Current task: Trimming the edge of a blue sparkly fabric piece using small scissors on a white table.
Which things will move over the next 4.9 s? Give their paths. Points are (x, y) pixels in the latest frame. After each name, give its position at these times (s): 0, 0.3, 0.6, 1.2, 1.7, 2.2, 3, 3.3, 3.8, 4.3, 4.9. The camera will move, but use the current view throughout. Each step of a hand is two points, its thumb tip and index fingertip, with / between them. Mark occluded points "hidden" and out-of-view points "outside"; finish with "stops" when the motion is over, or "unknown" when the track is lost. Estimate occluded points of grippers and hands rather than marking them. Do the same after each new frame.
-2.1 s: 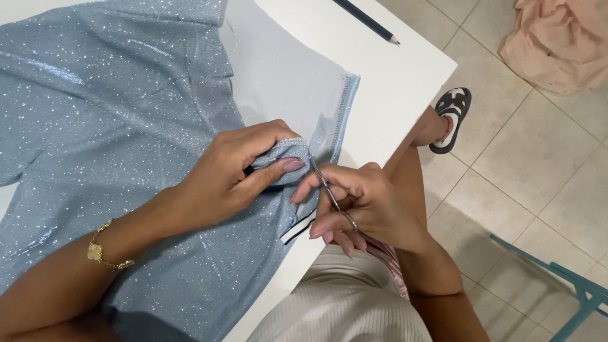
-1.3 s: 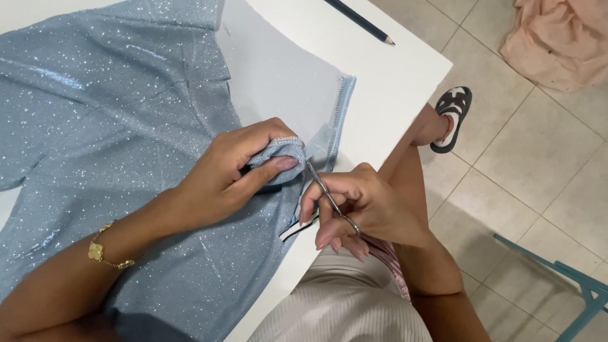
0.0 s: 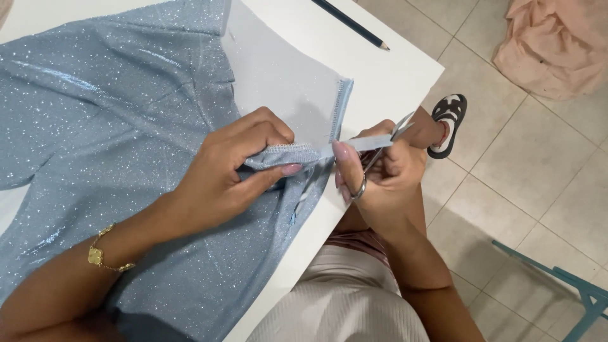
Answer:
small metal scissors: (378, 155) (360, 159) (361, 143) (329, 205) (326, 199) (324, 196) (326, 199) (326, 200) (363, 151) (363, 159) (350, 162)
left hand: (298, 168)/(298, 154) (311, 188)/(303, 170) (304, 183)/(303, 165) (296, 162)/(311, 158) (295, 161)/(312, 157) (297, 163)/(311, 161) (296, 162)/(312, 160) (296, 162)/(315, 154) (300, 178)/(304, 159) (285, 159)/(300, 158) (274, 153)/(295, 148)
right hand: (336, 143)/(355, 164) (321, 158)/(336, 174) (323, 149)/(327, 154) (327, 262)/(300, 236) (314, 247)/(299, 239) (310, 234)/(304, 234) (327, 242)/(308, 239) (321, 249)/(308, 242) (318, 171)/(314, 106) (301, 180)/(312, 162) (304, 191)/(317, 160)

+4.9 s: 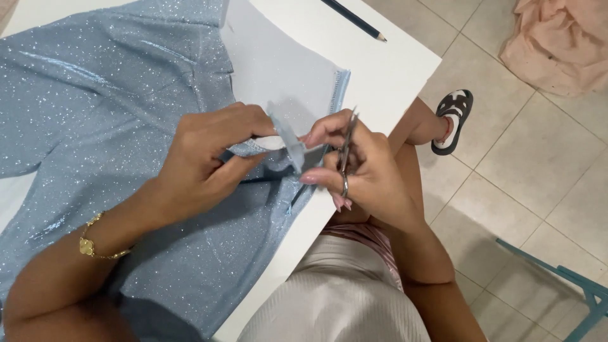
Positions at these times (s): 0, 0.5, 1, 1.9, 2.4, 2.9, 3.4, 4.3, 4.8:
small metal scissors: (346, 150) (321, 160) (338, 163) (318, 207) (322, 237) (359, 220) (297, 232) (299, 228) (301, 227)
blue sparkly fabric garment: (174, 135) (184, 147) (178, 148) (202, 144) (177, 149) (168, 162) (168, 157) stops
left hand: (270, 141)/(290, 136) (279, 113)/(267, 122) (257, 142)/(250, 144) (204, 207)/(187, 195) (275, 194)/(283, 187) (279, 205)/(286, 192) (275, 210)/(283, 207) (275, 204)/(281, 210) (276, 202)/(278, 220)
right hand: (300, 179)/(313, 149) (315, 182)/(318, 156) (295, 158)/(306, 126) (316, 173)/(285, 188) (299, 197)/(297, 207) (320, 256)/(312, 194) (291, 282)/(277, 221) (287, 270)/(276, 217) (293, 264)/(276, 221)

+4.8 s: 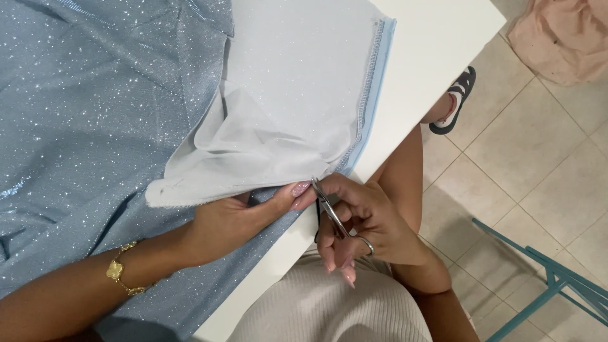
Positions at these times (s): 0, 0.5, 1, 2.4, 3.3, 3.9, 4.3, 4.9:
left hand: (309, 188)/(308, 207) (308, 187)/(302, 213) (307, 184)/(289, 217) (302, 195)/(298, 203) (306, 183)/(287, 210) (294, 202)/(304, 188) (274, 189)/(292, 192) (302, 185)/(307, 186)
right hand: (326, 258)/(303, 207) (302, 251)/(302, 211) (308, 263)/(301, 215) (312, 255)/(307, 213) (311, 259)/(306, 216) (314, 257)/(306, 217) (311, 261)/(304, 220) (315, 252)/(309, 214)

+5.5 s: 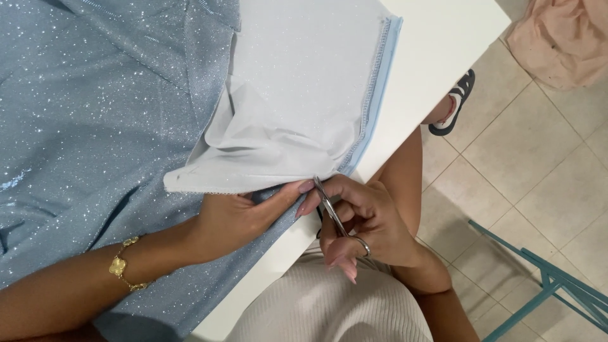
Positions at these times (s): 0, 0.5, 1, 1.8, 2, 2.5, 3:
left hand: (280, 184)/(292, 175) (307, 183)/(298, 191) (296, 189)/(291, 187) (308, 185)/(296, 197) (304, 183)/(285, 198) (301, 188)/(296, 184) (306, 182)/(289, 197)

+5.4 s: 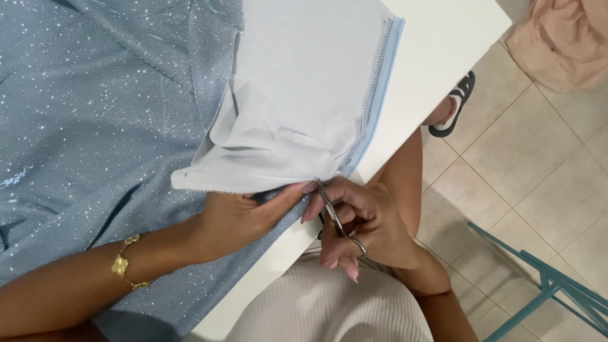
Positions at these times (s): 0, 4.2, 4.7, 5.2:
small metal scissors: (334, 217) (334, 215) (332, 217) (388, 188)
left hand: (307, 191)/(307, 179) (271, 181)/(309, 180) (270, 181)/(307, 179) (313, 194)/(317, 167)
right hand: (314, 256)/(313, 222) (317, 253)/(316, 225) (311, 254)/(312, 227) (354, 206)/(363, 186)

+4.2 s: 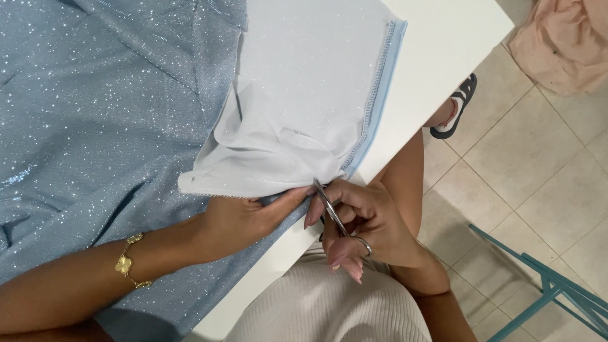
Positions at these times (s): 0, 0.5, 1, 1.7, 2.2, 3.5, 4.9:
small metal scissors: (334, 217) (332, 219) (388, 190) (405, 167) (345, 145) (327, 208) (323, 219)
blue sparkly fabric garment: (188, 121) (188, 120) (185, 122) (178, 120) (176, 117) (187, 101) (184, 111)
left hand: (271, 182)/(310, 181) (270, 182)/(308, 181) (313, 195)/(318, 169) (304, 203)/(308, 184) (305, 205)/(307, 167) (291, 174)/(298, 163) (305, 182)/(306, 172)
right hand: (317, 254)/(316, 226) (311, 255)/(312, 228) (354, 208)/(363, 188) (341, 178)/(346, 146) (292, 169)/(301, 142) (297, 256)/(299, 200) (301, 274)/(295, 223)

